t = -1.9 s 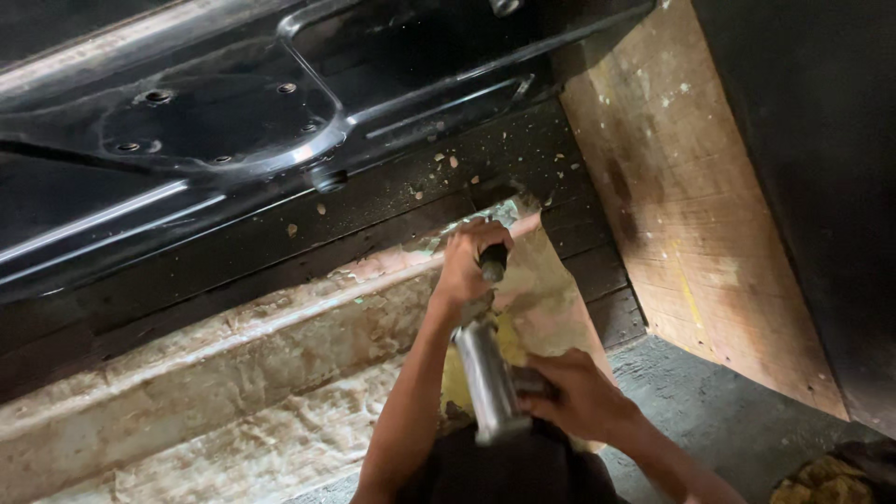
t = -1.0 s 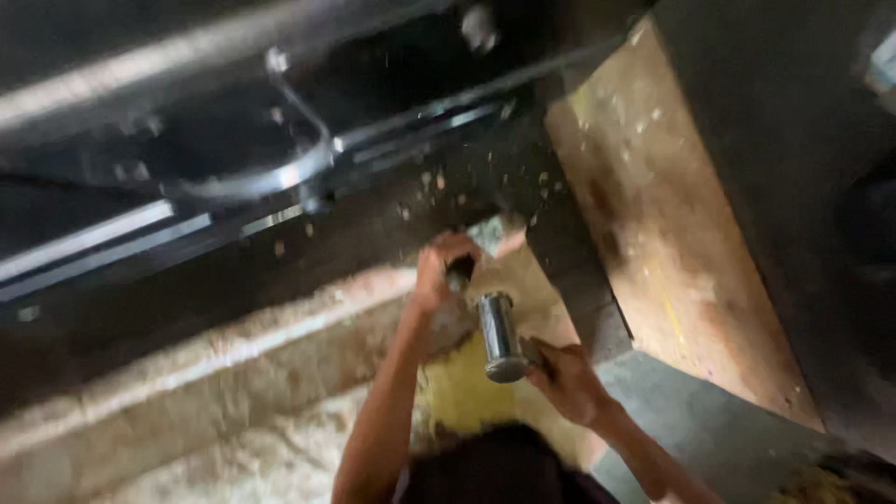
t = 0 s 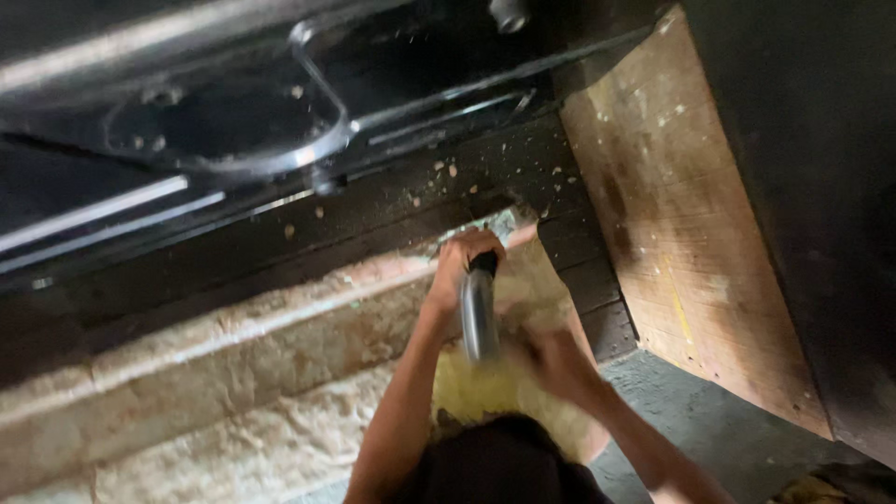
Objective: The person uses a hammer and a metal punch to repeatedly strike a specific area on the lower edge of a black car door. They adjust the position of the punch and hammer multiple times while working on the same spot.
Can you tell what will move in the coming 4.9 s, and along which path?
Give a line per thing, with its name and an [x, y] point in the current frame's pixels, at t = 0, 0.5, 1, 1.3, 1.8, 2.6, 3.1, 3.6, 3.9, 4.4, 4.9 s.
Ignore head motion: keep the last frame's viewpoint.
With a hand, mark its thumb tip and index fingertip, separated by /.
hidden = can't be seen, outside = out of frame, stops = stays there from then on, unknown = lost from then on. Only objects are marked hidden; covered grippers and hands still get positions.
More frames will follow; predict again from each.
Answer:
steel hammer: [501, 340] [498, 345] [512, 358] [503, 313] [514, 346] [502, 349] [538, 343] [535, 356] [522, 387] [514, 360] [517, 366]
right hand: [505, 356]/[513, 346] [503, 362]/[504, 335] [517, 381]/[519, 346] [506, 342]/[508, 333] [519, 366]/[517, 337] [509, 371]/[510, 335] [543, 358]/[543, 338] [536, 372]/[530, 356] [528, 402]/[526, 359] [522, 382]/[523, 344] [526, 393]/[528, 353]

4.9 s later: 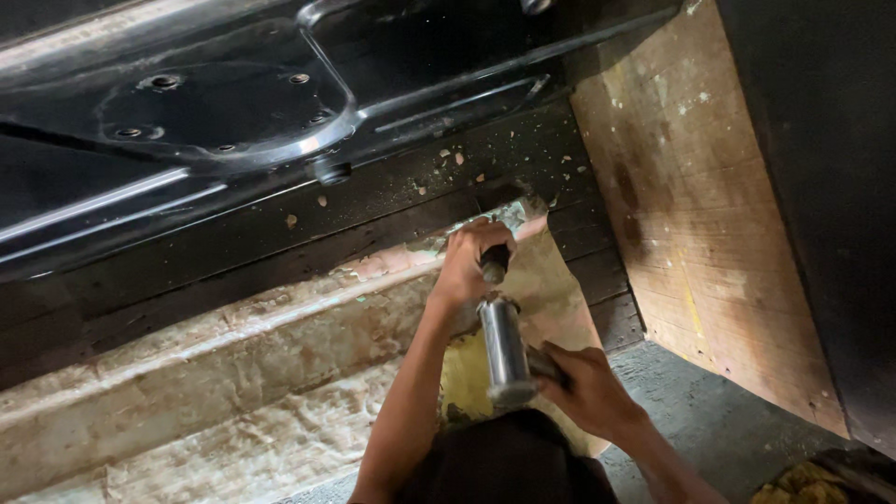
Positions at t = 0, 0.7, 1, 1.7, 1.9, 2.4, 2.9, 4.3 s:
steel hammer: [528, 358] [517, 374] [526, 321] [531, 347] [530, 360] [527, 354] [507, 318] [534, 332]
left hand: [499, 270]/[502, 255] [499, 266]/[503, 251] [495, 251]/[498, 232] [497, 261]/[505, 248] [491, 278]/[495, 262] stops
right hand: [538, 386]/[540, 346] [525, 387]/[521, 350] [528, 335]/[531, 315] [535, 368]/[537, 345] [537, 381]/[538, 346] [530, 373]/[533, 357] [516, 339]/[515, 314] [537, 351]/[532, 336]

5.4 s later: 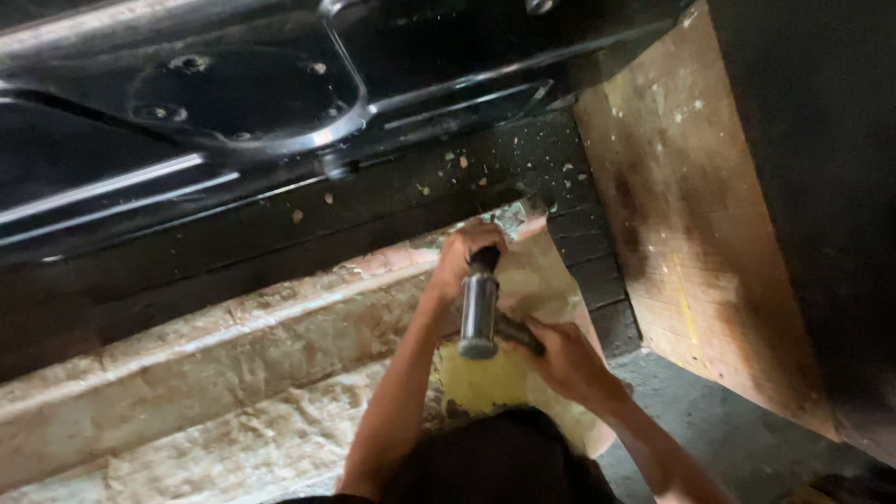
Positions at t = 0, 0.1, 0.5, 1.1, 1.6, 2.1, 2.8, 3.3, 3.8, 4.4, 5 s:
steel hammer: [503, 326] [501, 342] [510, 314] [513, 336] [505, 303] [510, 336] [510, 351] [518, 344] [518, 346] [532, 328] [537, 335]
black-handled metal punch: [484, 259] [483, 259] [472, 240] [488, 257] [489, 240] [495, 264] [501, 270] [497, 266] [491, 264] [490, 263] [497, 260]
left hand: [500, 278]/[497, 251] [498, 273]/[500, 249] [488, 256]/[488, 234] [502, 262]/[504, 252] [499, 254]/[503, 235] [506, 276]/[504, 256] [507, 277]/[515, 263] [505, 269]/[511, 257] [501, 263]/[504, 253] [502, 273]/[504, 255] [497, 272]/[523, 246]
right hand: [517, 348]/[517, 322] [513, 364]/[516, 330] [515, 335]/[519, 317] [517, 355]/[522, 342] [515, 329]/[512, 306] [516, 355]/[518, 326] [515, 372]/[520, 337] [523, 365]/[528, 344] [525, 369]/[522, 332] [537, 347]/[540, 329] [543, 354]/[547, 335]

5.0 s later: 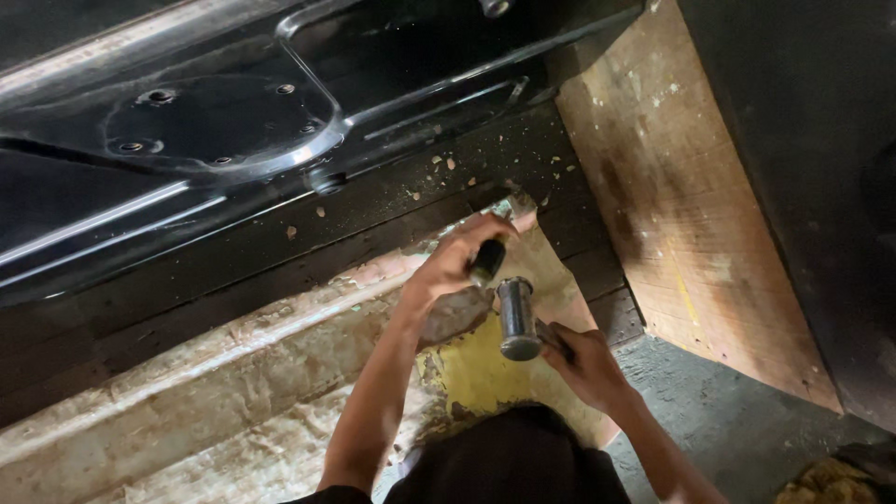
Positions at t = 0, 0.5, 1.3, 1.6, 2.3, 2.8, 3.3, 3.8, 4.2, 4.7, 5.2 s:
steel hammer: [536, 329] [535, 331] [518, 329] [484, 325] [492, 312] [504, 321] [511, 312] [511, 309] [471, 323] [480, 312] [466, 331]
black-handled metal punch: [489, 258] [480, 246] [480, 233] [468, 228] [461, 218] [453, 223] [456, 228] [457, 216] [460, 226] [464, 221] [461, 228]
left hand: [490, 270]/[513, 241] [475, 273]/[496, 233] [497, 255]/[495, 219] [497, 232]/[487, 200] [479, 242]/[477, 233] [458, 231]/[461, 211] [475, 233]/[470, 213] [483, 231]/[466, 214] [486, 229]/[466, 209] [480, 226]/[480, 219] [482, 234]/[471, 213]
right hand: [543, 347]/[547, 328] [538, 350]/[543, 342] [529, 362]/[515, 326] [491, 347]/[469, 330] [510, 351]/[487, 306] [525, 344]/[507, 315] [526, 360]/[514, 316] [530, 363]/[515, 342] [505, 381]/[488, 360] [506, 371]/[490, 348] [494, 388]/[479, 368]

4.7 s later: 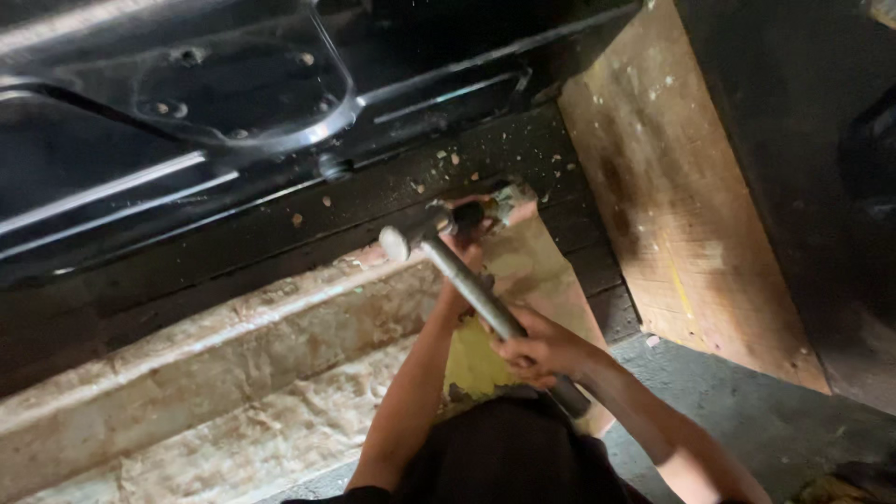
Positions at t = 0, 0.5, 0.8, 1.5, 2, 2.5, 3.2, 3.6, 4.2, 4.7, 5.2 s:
steel hammer: [479, 297] [464, 316] [484, 305] [483, 309] [502, 295] [486, 318] [490, 328] [505, 304] [508, 321] [521, 309] [519, 319]
black-handled metal punch: [466, 216] [463, 218] [477, 215] [466, 216] [485, 223] [475, 224] [480, 227] [489, 235] [487, 224] [500, 221] [486, 218]
left hand: [482, 221]/[482, 214] [483, 225]/[474, 204] [493, 225]/[483, 207] [483, 220]/[479, 205] [490, 230]/[480, 214] [486, 233]/[479, 211] [490, 238]/[478, 213] [491, 237]/[482, 213] [490, 231]/[490, 204] [494, 228]/[494, 206] [489, 224]/[485, 201]
right hand: [502, 354]/[487, 333] [491, 372]/[476, 352] [497, 355]/[482, 332] [513, 373]/[492, 344] [516, 350]/[500, 324] [525, 387]/[501, 354] [536, 398]/[507, 365] [539, 363]/[511, 338] [548, 389]/[519, 353] [553, 373]/[524, 343] [560, 387]/[525, 352]

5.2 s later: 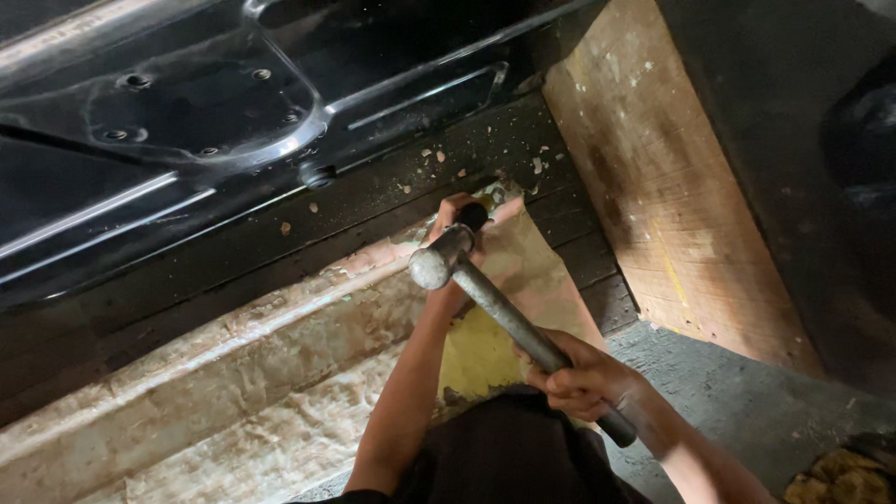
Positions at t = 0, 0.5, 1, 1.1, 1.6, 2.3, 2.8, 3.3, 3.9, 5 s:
steel hammer: [510, 318] [507, 310] [511, 315] [512, 307] [568, 247] [559, 292] [564, 307] [583, 274] [570, 257] [563, 194]
black-handled metal punch: [472, 216] [469, 214] [441, 222] [435, 221] [435, 220] [449, 242] [446, 252] [452, 198] [459, 158] [489, 175]
left hand: [476, 221]/[469, 198] [469, 217]/[465, 198] [466, 237]/[438, 209] [464, 242]/[428, 209] [454, 229]/[420, 206] [459, 251]/[438, 234] [446, 258]/[434, 247] [460, 215]/[427, 186] [478, 171]/[449, 135] [502, 188]/[480, 153]
right hand: [553, 385]/[517, 351] [547, 376]/[515, 345] [548, 380]/[518, 347] [552, 372]/[522, 350] [569, 283]/[567, 245] [560, 321]/[559, 281] [575, 336]/[560, 291] [581, 302]/[572, 277] [561, 274]/[555, 257] [558, 226]/[544, 200]

